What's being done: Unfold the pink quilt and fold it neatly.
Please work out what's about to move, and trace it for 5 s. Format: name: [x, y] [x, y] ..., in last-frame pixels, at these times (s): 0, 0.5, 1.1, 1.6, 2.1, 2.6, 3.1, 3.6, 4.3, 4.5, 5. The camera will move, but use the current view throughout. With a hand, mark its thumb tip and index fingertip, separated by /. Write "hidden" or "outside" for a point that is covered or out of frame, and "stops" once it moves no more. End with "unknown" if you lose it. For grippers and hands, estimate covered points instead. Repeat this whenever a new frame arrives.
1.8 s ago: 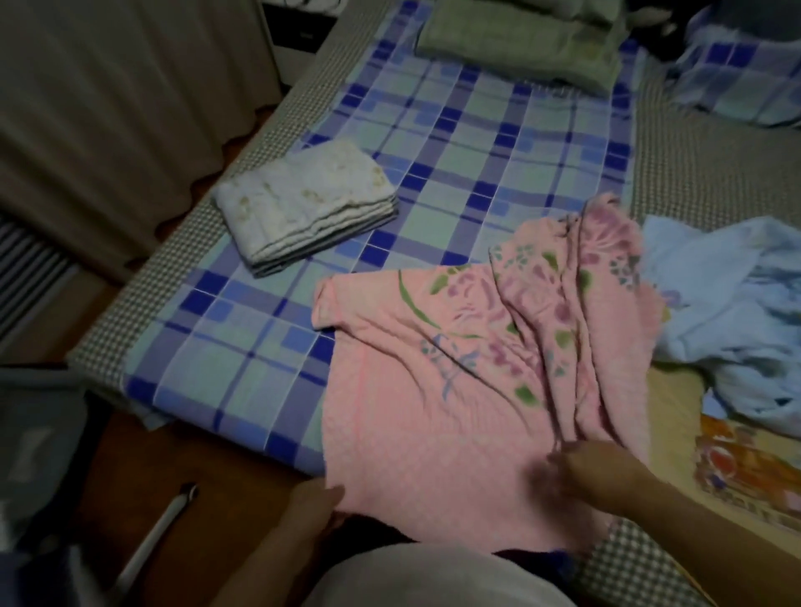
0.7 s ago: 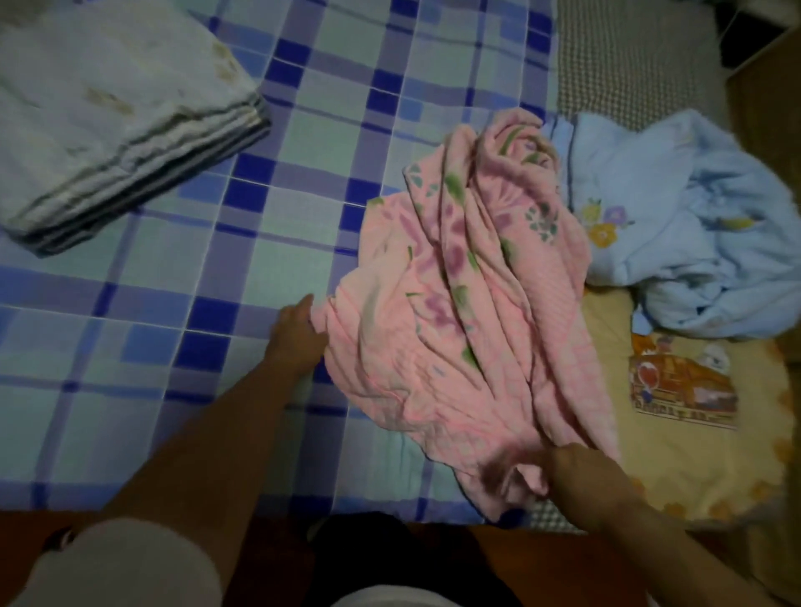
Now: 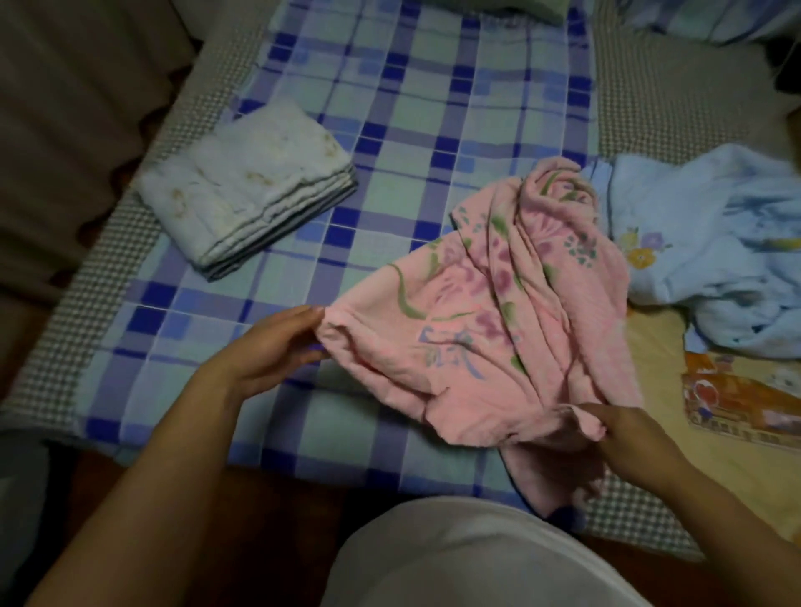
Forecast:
pink floral quilt: [501, 325] [470, 333] [432, 356] [469, 398] [608, 448] [481, 464] [489, 589] [419, 484] [367, 600] [363, 519] [367, 543]
left hand: [331, 316]/[339, 322] [138, 254]/[141, 245] [421, 496]/[443, 510] [372, 560]/[366, 549] [418, 531]/[404, 523] outside [365, 591]/[380, 582] outside/[357, 605] outside outside outside
right hand: [589, 435]/[564, 419] [639, 491]/[582, 451] [438, 530]/[433, 509] [608, 471]/[583, 441] outside [557, 535]/[546, 499] unknown

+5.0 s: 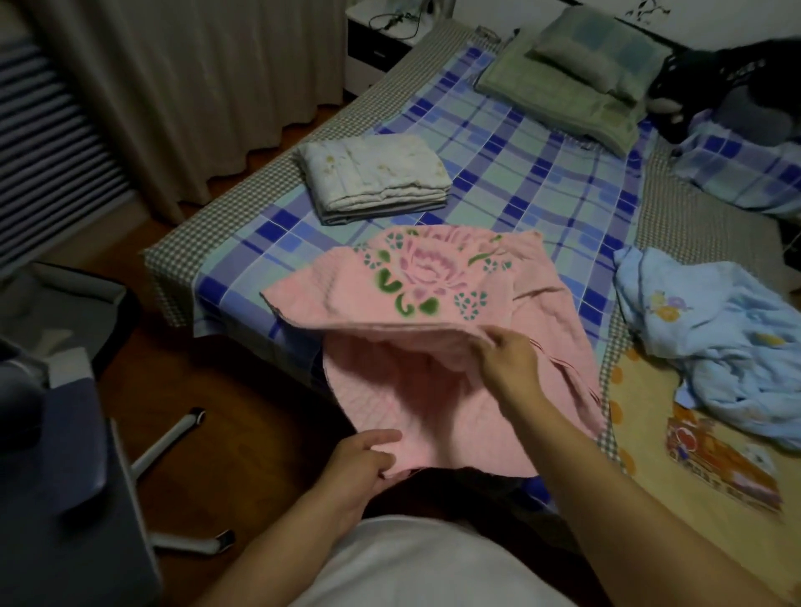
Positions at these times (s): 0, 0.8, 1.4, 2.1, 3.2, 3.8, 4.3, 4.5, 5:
left hand: [392, 465]/[403, 440] [406, 443]/[417, 425] [404, 433]/[418, 429] [399, 403]/[413, 410] [399, 406]/[411, 406] [396, 410]/[410, 412] [408, 433]/[421, 420] [413, 440]/[420, 422] [403, 426]/[418, 425]
right hand: [470, 337]/[465, 334] [406, 425]/[398, 416] [421, 418]/[414, 423] [413, 436]/[406, 406] [425, 426]/[412, 405] [409, 440]/[408, 411] [421, 427]/[415, 402] [422, 418]/[418, 406] [417, 433]/[413, 419]

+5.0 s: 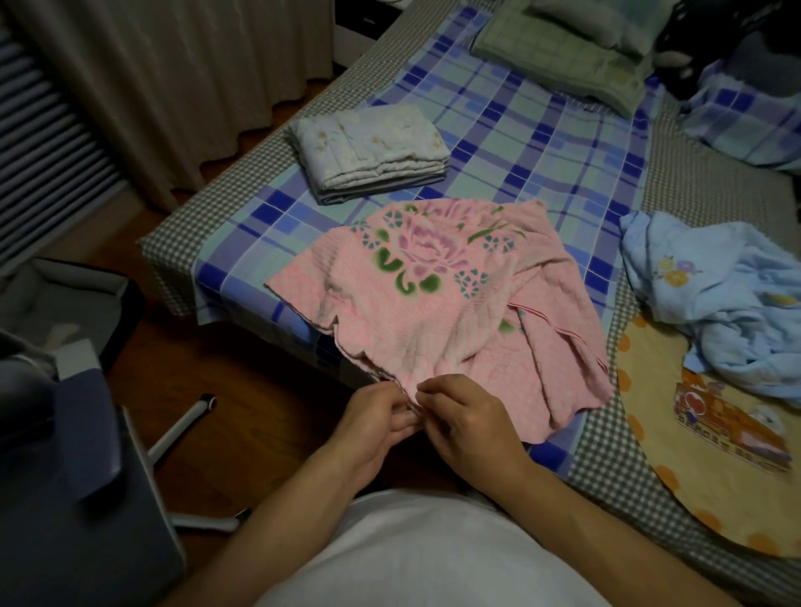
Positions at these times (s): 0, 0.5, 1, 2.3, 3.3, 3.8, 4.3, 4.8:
pink floral quilt: [453, 305] [453, 301] [454, 283] [604, 209] outside outside outside outside
left hand: [408, 401]/[423, 399] [420, 385]/[438, 386] [432, 372]/[440, 353] [494, 235]/[497, 247] outside outside outside [731, 288]/[796, 241]
right hand: [423, 407]/[419, 394] [427, 399]/[426, 366] [473, 353]/[477, 352] [768, 11]/[783, 14] outside outside outside outside

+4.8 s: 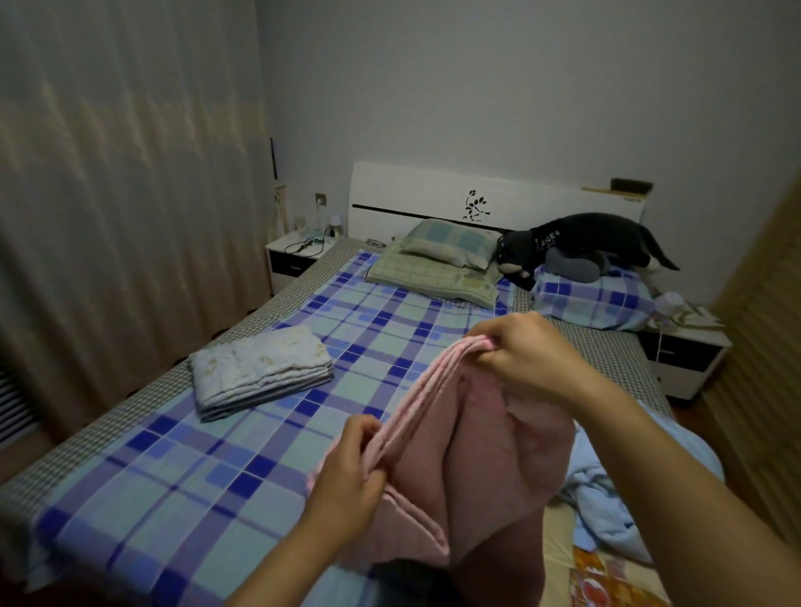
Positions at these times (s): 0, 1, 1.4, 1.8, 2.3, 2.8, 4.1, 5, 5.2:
pink floral quilt: [463, 469] [448, 449] [413, 435] [385, 485] [327, 521] [314, 569] outside outside outside
left hand: [380, 472]/[391, 429] [417, 507]/[411, 489] [257, 392]/[260, 381] [251, 433]/[232, 427] [201, 442]/[181, 462] outside outside outside outside
right hand: [475, 346]/[465, 349] [459, 297]/[465, 315] [488, 320]/[477, 315] [468, 429]/[457, 423] [415, 578]/[428, 594] outside outside outside outside

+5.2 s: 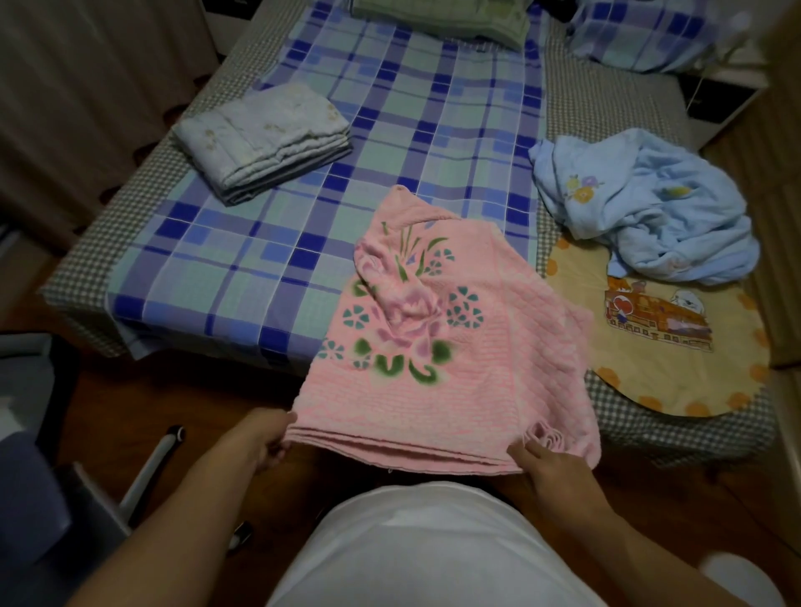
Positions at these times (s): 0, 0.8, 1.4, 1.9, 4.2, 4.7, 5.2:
pink floral quilt: [448, 344] [447, 351] [452, 319] [556, 85] outside outside outside
left hand: [294, 422]/[299, 434] [302, 447]/[301, 455] [328, 391]/[335, 378] outside unknown
right hand: [525, 487]/[513, 461] [536, 494]/[516, 473] [527, 419]/[541, 417] outside outside unknown

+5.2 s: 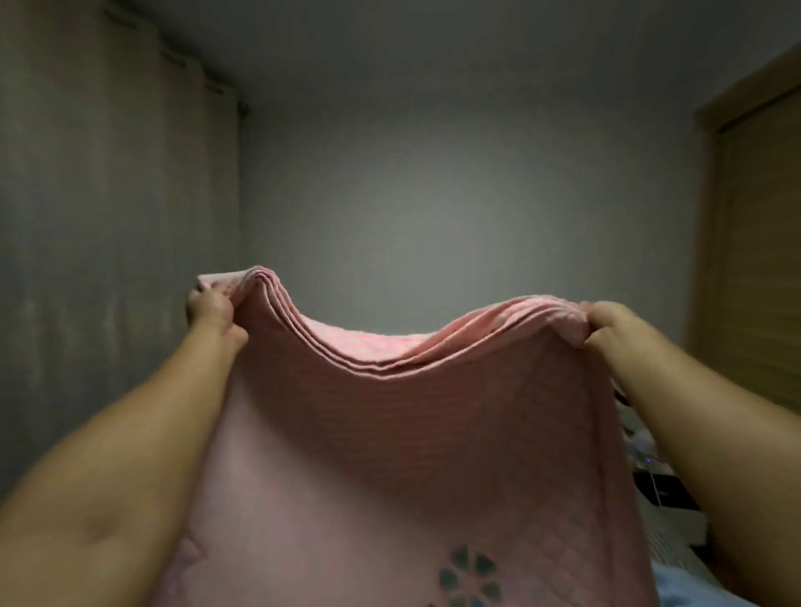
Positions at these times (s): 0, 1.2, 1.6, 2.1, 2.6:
pink floral quilt: [413, 476] outside outside outside [376, 564]
left hand: [227, 275]/[229, 273] outside outside outside [239, 508]/[248, 494]
right hand: [575, 316]/[556, 315] outside outside outside [538, 557]/[551, 575]

